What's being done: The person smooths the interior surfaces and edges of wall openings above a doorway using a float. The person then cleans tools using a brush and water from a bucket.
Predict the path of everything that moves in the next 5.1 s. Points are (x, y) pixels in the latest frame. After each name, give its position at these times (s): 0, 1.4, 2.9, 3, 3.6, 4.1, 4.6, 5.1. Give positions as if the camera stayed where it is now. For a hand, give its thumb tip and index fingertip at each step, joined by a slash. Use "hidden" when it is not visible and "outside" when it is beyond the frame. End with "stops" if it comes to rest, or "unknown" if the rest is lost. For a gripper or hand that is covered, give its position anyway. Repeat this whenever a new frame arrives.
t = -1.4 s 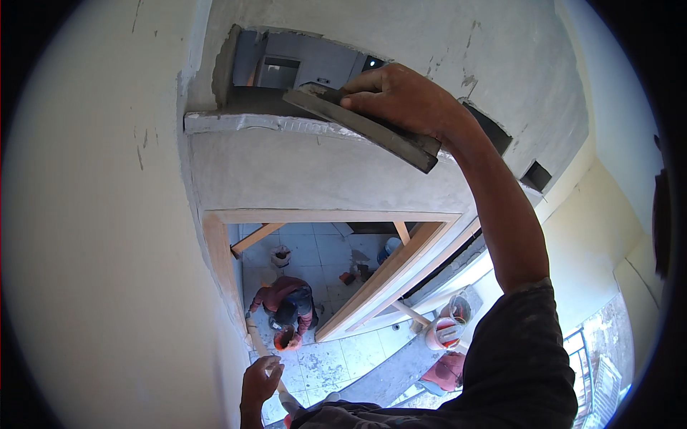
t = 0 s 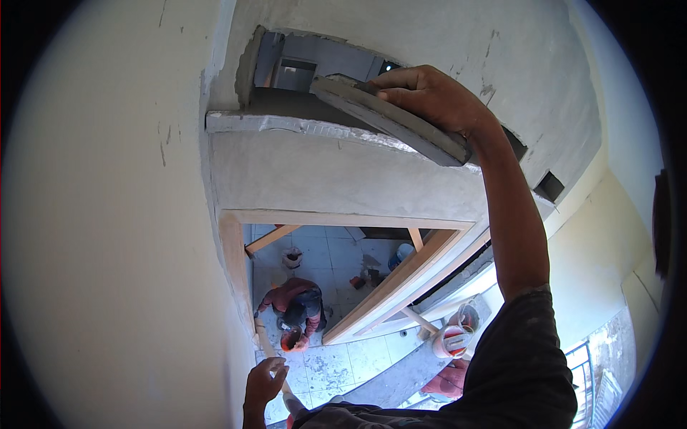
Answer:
rectangular plastering float: (391, 118) (398, 133) (345, 106) (339, 107) (323, 104) (309, 94) (310, 98) (325, 107)
right hand: (373, 99)/(367, 93) (379, 101)/(392, 103) (337, 89)/(343, 84) (327, 91)/(330, 83) (318, 88)/(315, 74) (288, 80)/(286, 72) (278, 89)/(273, 81) (291, 98)/(289, 82)

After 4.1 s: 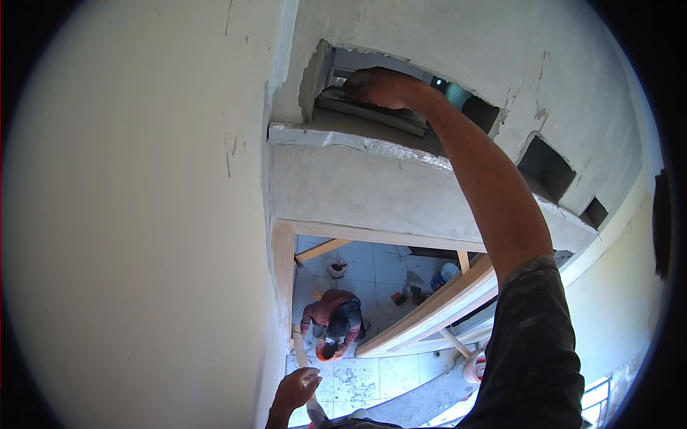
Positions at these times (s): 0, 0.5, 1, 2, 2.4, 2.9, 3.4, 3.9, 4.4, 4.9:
rectangular plastering float: (371, 110) (373, 114) (390, 126) (353, 117) (361, 126) (381, 135) (354, 133) (378, 134) (488, 258) (378, 354)
left hand: (321, 380)/(316, 373) (321, 379)/(316, 371) (323, 380)/(319, 372) (328, 382)/(324, 374) (336, 381)/(332, 374) (337, 380)/(332, 372) (328, 379)/(324, 371) (335, 385)/(330, 375) (332, 381)/(328, 373) (352, 359)/(376, 360)
right hand: (351, 95)/(348, 86) (341, 104)/(335, 94) (356, 115)/(353, 97) (333, 90)/(340, 91) (339, 96)/(348, 100) (354, 100)/(373, 104) (331, 103)/(350, 109) (368, 101)/(370, 105) (484, 219)/(483, 209) (403, 328)/(376, 322)

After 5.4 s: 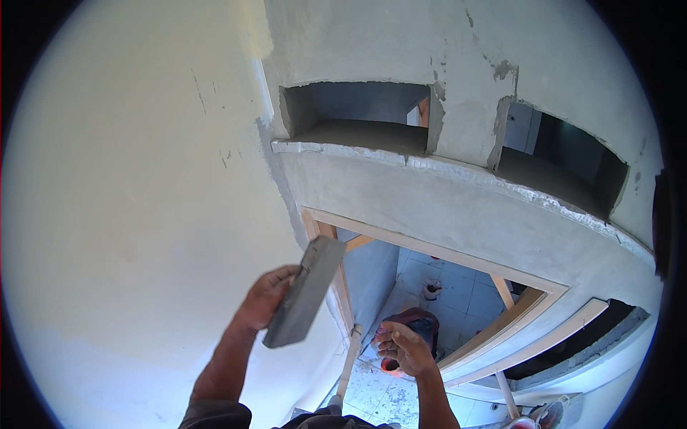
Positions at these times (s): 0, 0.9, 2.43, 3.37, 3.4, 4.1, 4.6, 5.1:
rectangular plastering float: (305, 292) (308, 122) (310, 121) (287, 137) (291, 136) (297, 134) (297, 128) (316, 122)
left hand: (294, 277)/(308, 270) (323, 108)/(325, 102) (322, 107)/(326, 99) (298, 127)/(303, 119) (301, 122)/(305, 113) (311, 119)/(318, 114) (309, 112)/(314, 104) (329, 111)/(332, 105)
right hand: (397, 334)/(385, 328) (415, 412)/(411, 407) (413, 419)/(411, 413) (416, 411)/(412, 407) (417, 408)/(413, 405) (410, 411)/(407, 407) (418, 404)/(414, 400) (411, 416)/(407, 412)

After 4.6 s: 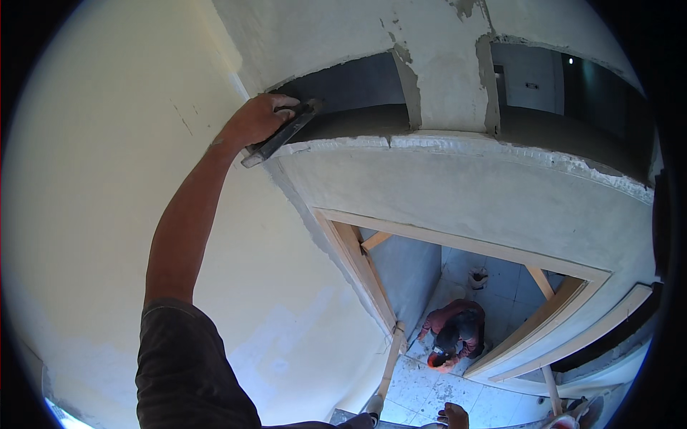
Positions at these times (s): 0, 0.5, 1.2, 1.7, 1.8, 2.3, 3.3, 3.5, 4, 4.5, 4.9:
rectangular plastering float: (282, 132) (310, 122) (291, 133) (337, 136) (337, 157) (362, 119) (319, 190) (317, 138) (388, 135) (282, 270) (407, 361)
left hand: (289, 114)/(295, 104) (319, 107)/(323, 101) (296, 113)/(302, 104) (345, 117)/(352, 105) (340, 133)/(353, 117) (362, 97)/(365, 91) (318, 154)/(333, 135) (319, 113)/(329, 100) (384, 104)/(392, 101) (268, 261)/(282, 231) (373, 352)/(398, 323)
right hand: (450, 407)/(446, 402) (441, 420)/(439, 416) (451, 408)/(449, 405) (447, 420)/(446, 415) (451, 417)/(450, 413) (457, 421)/(456, 416) (455, 421)/(453, 417) (459, 421)/(456, 418) outside (456, 428)/(455, 425) (415, 393)/(404, 387)

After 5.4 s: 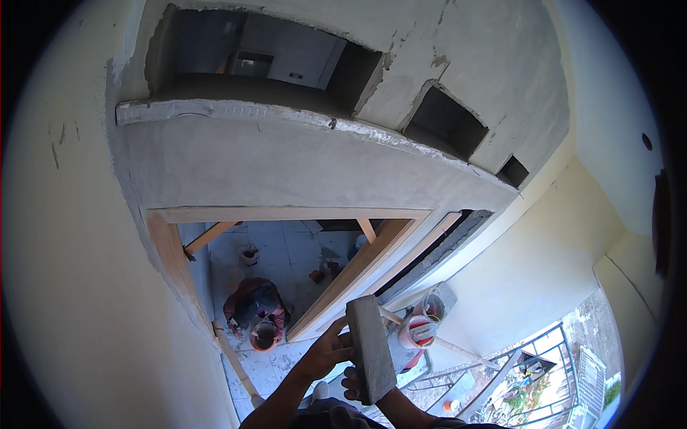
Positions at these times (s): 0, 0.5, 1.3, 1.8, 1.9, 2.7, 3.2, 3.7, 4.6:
rectangular plastering float: (369, 350) (395, 347) (428, 351) (438, 384) (443, 381) (436, 322) (432, 330) (436, 327) (475, 321)
left hand: (357, 348)/(355, 318) (360, 353)/(353, 337) (355, 349)/(344, 348) (346, 351)/(335, 349) (339, 358)/(328, 357) (390, 338)/(380, 344) (394, 344)/(386, 351) (392, 342)/(383, 348) (311, 378)/(300, 381)
right hand: (374, 354)/(354, 356) (401, 357)/(389, 361) (433, 359)/(429, 354) (435, 391)/(436, 385) (439, 389)/(442, 383) (441, 321)/(440, 323) (435, 327)/(433, 328) (443, 326)/(439, 328) (478, 324)/(469, 317)

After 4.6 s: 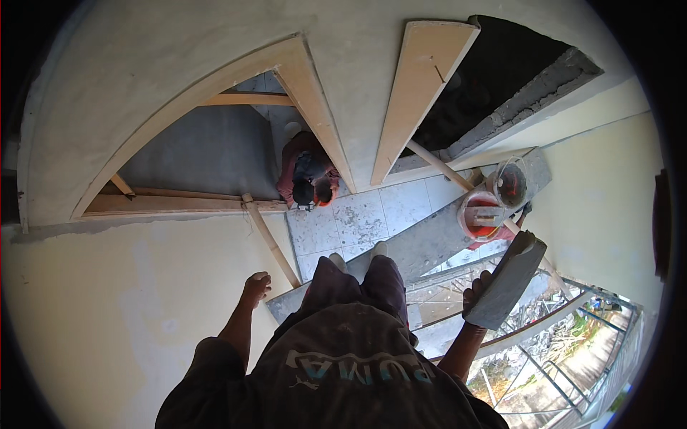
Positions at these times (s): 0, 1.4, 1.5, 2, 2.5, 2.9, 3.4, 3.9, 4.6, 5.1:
rectangular plastering float: (506, 281) (154, 326) (41, 314) hidden (20, 168) hidden (15, 192) (26, 130) hidden (22, 197)
left hand: (271, 278)/(269, 275) (71, 214)/(60, 212) (68, 202)/(58, 200) (66, 196)/(59, 199) (71, 206)/(60, 211) (72, 206)/(63, 209) (75, 203)/(63, 209) (78, 199)/(64, 209) (75, 203)/(63, 208) (74, 204)/(65, 206)
right hand: (508, 288)/(500, 268) (151, 380)/(138, 275) unknown

